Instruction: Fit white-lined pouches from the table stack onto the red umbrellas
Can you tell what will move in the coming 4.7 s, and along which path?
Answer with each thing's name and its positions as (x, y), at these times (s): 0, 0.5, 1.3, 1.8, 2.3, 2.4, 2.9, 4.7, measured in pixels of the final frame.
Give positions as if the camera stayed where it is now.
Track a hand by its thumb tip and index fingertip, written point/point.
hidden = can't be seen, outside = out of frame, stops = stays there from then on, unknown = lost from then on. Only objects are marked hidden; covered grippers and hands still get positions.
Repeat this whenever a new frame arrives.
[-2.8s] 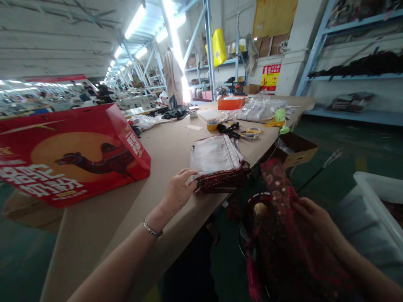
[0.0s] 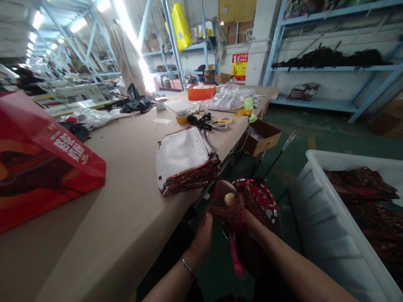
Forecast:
red patterned white-lined pouch: hidden (219, 207) (253, 229) (249, 241) stops
red patterned white-lined pouch: (183, 154) (183, 154) (183, 154) (178, 149) (177, 147) (179, 147) (174, 184) hidden

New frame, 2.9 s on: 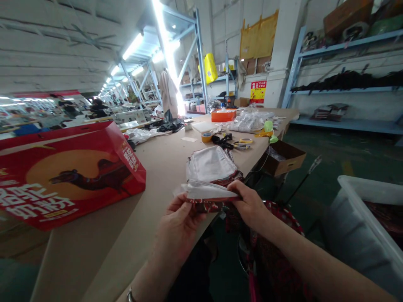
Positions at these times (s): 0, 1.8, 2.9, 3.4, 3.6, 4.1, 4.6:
red patterned white-lined pouch: (208, 193) hidden (288, 169) (271, 255) (273, 255) (281, 253) (278, 244)

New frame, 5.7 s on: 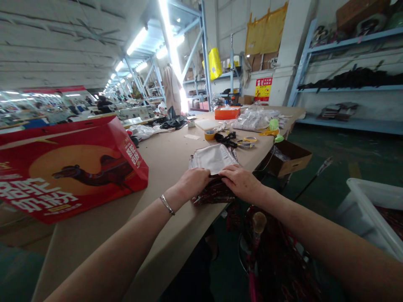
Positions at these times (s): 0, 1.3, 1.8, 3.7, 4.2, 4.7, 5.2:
red patterned white-lined pouch: (213, 160) (214, 150) (216, 160) (255, 224) (251, 227) (246, 231) (293, 165)
left hand: (206, 177)/(207, 180) (210, 158)/(209, 156) (205, 173)/(206, 172) (251, 218)/(251, 220) unknown

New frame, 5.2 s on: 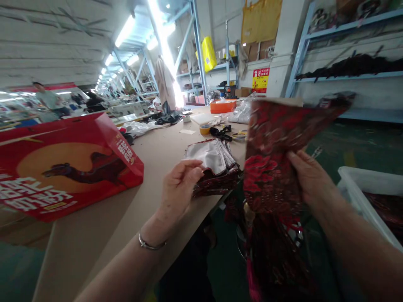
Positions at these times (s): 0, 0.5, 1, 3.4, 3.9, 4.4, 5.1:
red patterned white-lined pouch: (277, 155) (271, 237) (270, 252) (270, 252) (270, 252) (270, 252) hidden
red patterned white-lined pouch: (207, 155) (207, 155) (203, 154) (240, 210) (238, 201) (271, 189) (268, 250)
left hand: (205, 173)/(206, 166) (202, 171)/(206, 168) (199, 165)/(203, 168) (226, 207)/(230, 202) (234, 213)/(240, 211) (192, 182)/(193, 177) (194, 175)/(200, 176)
right hand: (280, 159)/(274, 155) (275, 219)/(278, 216) (215, 161)/(210, 155) (258, 210)/(251, 216) (258, 215)/(247, 199) (281, 189)/(277, 184) (233, 182)/(230, 175)

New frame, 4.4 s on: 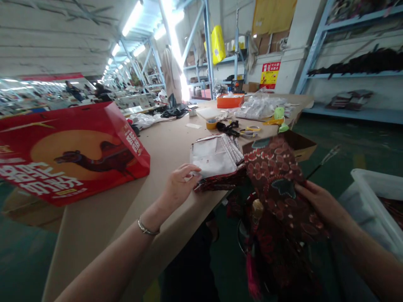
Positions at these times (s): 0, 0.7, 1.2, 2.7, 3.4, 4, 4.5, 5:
red patterned white-lined pouch: (282, 186) (279, 248) (279, 248) (279, 248) (279, 248) (279, 248) hidden hidden
red patterned white-lined pouch: (213, 158) (215, 156) (211, 151) (252, 217) (251, 215) (266, 182) (284, 225) (289, 245)
left hand: (201, 174)/(201, 170) (202, 168)/(208, 169) (195, 167)/(197, 169) (240, 214)/(246, 213) (250, 218)/(249, 210) (250, 186)/(255, 179) (203, 171)/(206, 167) (220, 165)/(219, 167)
right hand: (293, 187)/(288, 182) (244, 178)/(240, 170) (233, 160)/(229, 157) (254, 213)/(249, 216) (260, 221)/(254, 222) (258, 192)/(245, 178) (285, 209)/(280, 209) (274, 183)/(270, 178)

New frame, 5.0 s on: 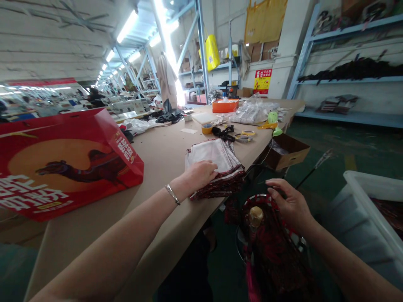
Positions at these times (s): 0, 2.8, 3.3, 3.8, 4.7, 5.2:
red patterned white-lined pouch: (210, 157) (255, 228) (247, 215) (243, 221) (275, 244) (282, 258)
left hand: (216, 173)/(215, 174) (241, 227)/(244, 223) (232, 203)/(232, 201) (237, 218)/(236, 214) (208, 180)/(210, 181) (206, 175)/(207, 181)

